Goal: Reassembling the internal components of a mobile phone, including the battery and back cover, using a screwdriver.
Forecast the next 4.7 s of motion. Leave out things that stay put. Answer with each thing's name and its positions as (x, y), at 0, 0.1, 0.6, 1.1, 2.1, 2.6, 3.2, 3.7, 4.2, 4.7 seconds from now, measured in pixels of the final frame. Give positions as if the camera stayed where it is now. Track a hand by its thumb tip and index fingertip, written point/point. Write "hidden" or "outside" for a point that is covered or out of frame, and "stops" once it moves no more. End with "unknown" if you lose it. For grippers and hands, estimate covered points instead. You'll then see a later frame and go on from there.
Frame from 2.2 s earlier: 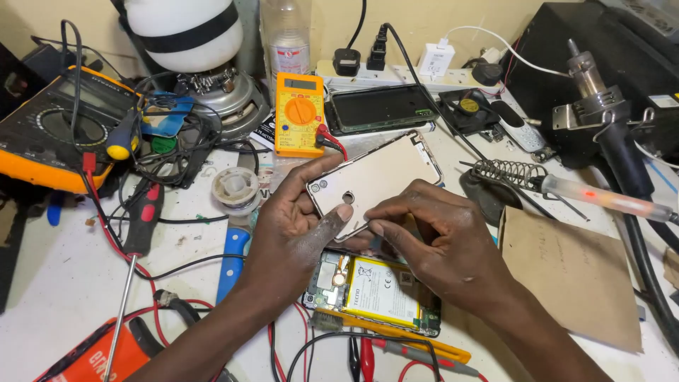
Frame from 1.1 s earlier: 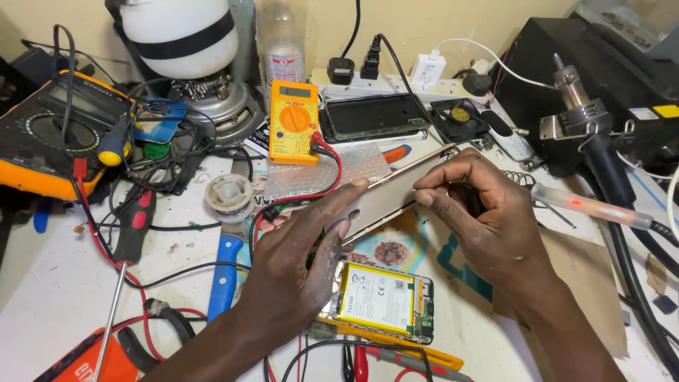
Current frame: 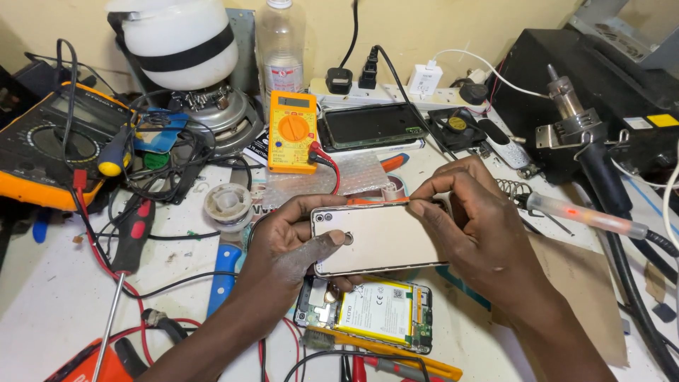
pale gold phone back cover: (380, 238) (379, 240) (365, 265) (361, 269) (371, 285) (369, 285) (385, 300) (384, 298) (383, 298) (378, 294)
left hand: (344, 232)/(347, 202) (346, 234)/(348, 207) (344, 238)/(354, 229) (341, 239)/(358, 234) (345, 255)/(371, 238) (344, 259)/(369, 240) (360, 264)/(377, 245) (359, 265)/(373, 241) (355, 263)/(369, 241) (354, 260)/(367, 239)
right hand: (418, 203)/(416, 204) (412, 209)/(415, 212) (392, 232)/(397, 239) (381, 241)/(382, 235) (374, 252)/(379, 248) (368, 251)/(378, 248) (378, 265)/(378, 265) stops

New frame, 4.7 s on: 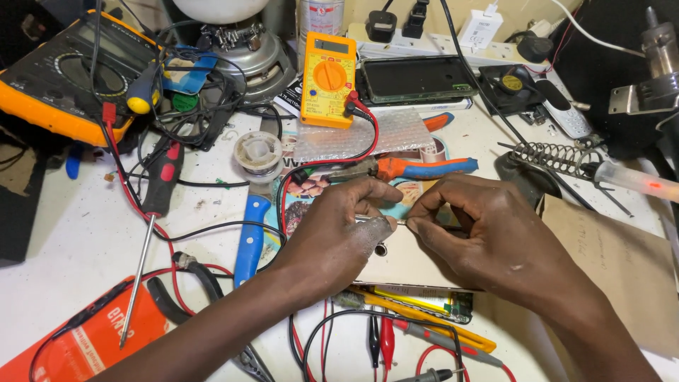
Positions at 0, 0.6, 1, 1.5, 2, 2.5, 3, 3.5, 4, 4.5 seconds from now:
pale gold phone back cover: (415, 258) (415, 259) (413, 259) (412, 259) (411, 259) (409, 256) (408, 256) (408, 257) (412, 260) (413, 239)
left hand: (393, 220)/(406, 200) (389, 221)/(401, 198) (388, 220)/(400, 197) (386, 221)/(398, 196) (386, 219)/(399, 195) (383, 219)/(396, 196) (382, 220)/(394, 196) (387, 221)/(395, 198) (387, 221)/(396, 195) (383, 198)/(371, 175)
right hand: (420, 224)/(416, 226) (412, 220)/(412, 229) (413, 222)/(407, 224) (411, 219)/(407, 229) (408, 221)/(406, 230) (406, 222)/(406, 224) (407, 221)/(405, 220) (406, 223)/(402, 223) (412, 217)/(407, 225) (422, 202)/(420, 212)

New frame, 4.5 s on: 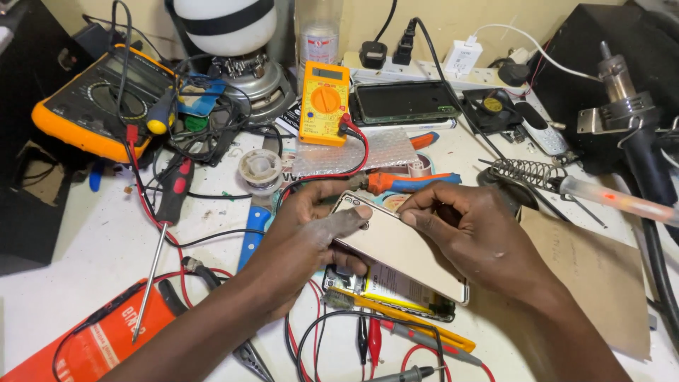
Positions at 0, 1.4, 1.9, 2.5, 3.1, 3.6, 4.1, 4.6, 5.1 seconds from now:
pale gold phone back cover: (399, 246) (221, 259) (231, 264) stops
open phone body with yellow-edged battery: (388, 289) (389, 285) (400, 281) (401, 190) (378, 181) (363, 171) (374, 173) (371, 176) (374, 178)
small black plastic speaker cover: hidden hidden hidden hidden (461, 169) (464, 145) (411, 221) (413, 215) (406, 227)
left hand: (368, 208)/(361, 188) (211, 190)/(204, 180) (211, 184)/(190, 177) (416, 204)/(415, 204) (410, 230)/(379, 182) (394, 214)/(344, 149) (381, 204)/(366, 166) (380, 205)/(363, 164) (395, 235)/(369, 163)
right hand: (405, 212)/(405, 221) (413, 310)/(409, 249) (409, 272)/(405, 236) (444, 181)/(432, 165) (466, 174)/(466, 146) (490, 155)/(472, 142) (438, 225)/(432, 193) (435, 227)/(425, 192) (428, 234)/(417, 202)

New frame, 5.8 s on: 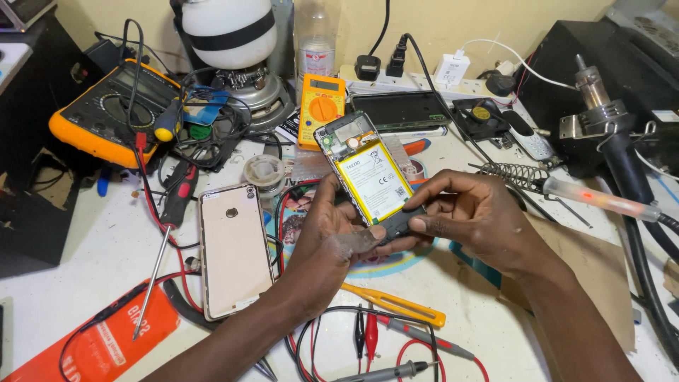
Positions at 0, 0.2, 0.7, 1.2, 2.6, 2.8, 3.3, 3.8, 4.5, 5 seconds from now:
open phone body with yellow-edged battery: (369, 176) (370, 174) (370, 175) (300, 165) (244, 156) (251, 158) (236, 150) (358, 206) (348, 211) (356, 215)
small black plastic speaker cover: (399, 225) (399, 226) (400, 225) (338, 212) (269, 215) (276, 219) (268, 224) (371, 262) (368, 266) (369, 274)
green precision screwdriver: hidden hidden hidden hidden hidden hidden (364, 143) (488, 198) (486, 200) (482, 213)
left hand: (385, 228)/(366, 177) (390, 233)/(365, 168) (396, 235)/(365, 169) (327, 207)/(294, 151) (250, 153)/(242, 119) (259, 159)/(252, 121) (239, 155)/(240, 114) (381, 210)/(384, 189) (389, 231)/(391, 203) (392, 231)/(394, 202)
right hand: (413, 225)/(412, 208) (423, 214)/(420, 203) (417, 217)/(432, 197) (471, 158)/(470, 160) (332, 221)/(311, 206) (317, 215)/(318, 211) (382, 155)/(392, 117) (496, 198)/(488, 184) (491, 198)/(495, 195) (497, 205)/(489, 206)

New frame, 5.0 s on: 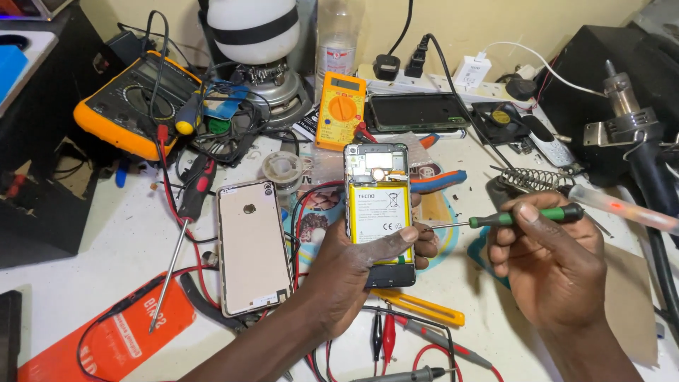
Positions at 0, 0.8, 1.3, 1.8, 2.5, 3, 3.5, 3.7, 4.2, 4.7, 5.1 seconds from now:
open phone body with yellow-edged battery: (379, 215) (370, 211) (365, 210) (366, 206) (360, 205) (360, 202) stops
small black plastic speaker cover: (390, 276) (389, 270) (388, 267) (396, 255) (394, 252) (391, 250) hidden hidden hidden hidden hidden
green precision screwdriver: (507, 219) (502, 223) (499, 235) (509, 236) (490, 250) (476, 248) (456, 242) stops
left hand: (418, 233)/(416, 204) (411, 225)/(410, 210) (406, 220)/(411, 208) (407, 272)/(401, 199) (403, 266)/(408, 210) (396, 269)/(406, 214) (388, 249)/(390, 207) (384, 250)/(390, 207) (386, 253)/(394, 210) stops
right hand: (524, 210)/(515, 212) (514, 220)/(510, 219) (504, 237)/(506, 228) (519, 232)/(519, 231) (493, 242)/(499, 243) (472, 248)/(479, 243) (447, 253)/(459, 235) (453, 244)/(459, 254) (453, 257)/(447, 237) (456, 253)/(447, 236) (453, 258)/(448, 227)

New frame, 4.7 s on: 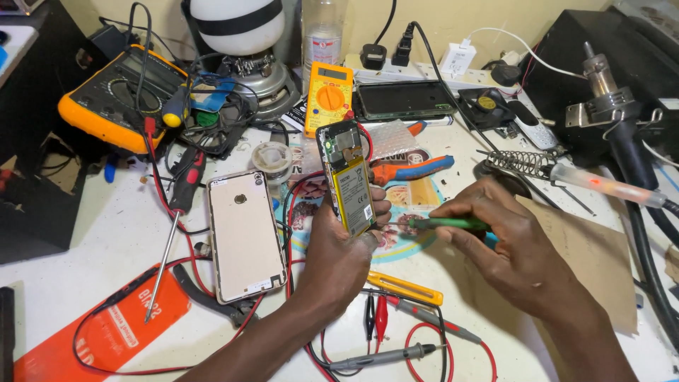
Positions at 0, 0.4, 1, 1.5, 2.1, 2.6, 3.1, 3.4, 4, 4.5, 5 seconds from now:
small black plastic speaker cover: hidden hidden hidden (368, 237) (372, 253) (371, 251) (375, 235) stops
green precision screwdriver: (441, 223) (442, 224) (453, 219) (462, 206) (473, 212) (471, 215) (469, 207) stops
yellow-handled cleaning brush: (384, 282) (384, 282) (384, 282) (384, 282) (384, 282) (384, 282) (383, 264) (382, 256) stops
left hand: (375, 239)/(382, 192) (375, 240)/(379, 193) (386, 228)/(365, 184) (385, 236)/(383, 192) (393, 214)/(395, 185) (392, 211)/(393, 184) (402, 192)/(396, 180) (390, 190)/(390, 175) (392, 187)/(394, 178) (394, 190)/(396, 186) (395, 190)/(396, 184)
right hand: (441, 233)/(434, 217) (439, 237)/(434, 209) (453, 232)/(448, 214) (460, 210)/(464, 201) (477, 219)/(478, 202) (474, 221)/(473, 206) (467, 211)/(469, 198) stops

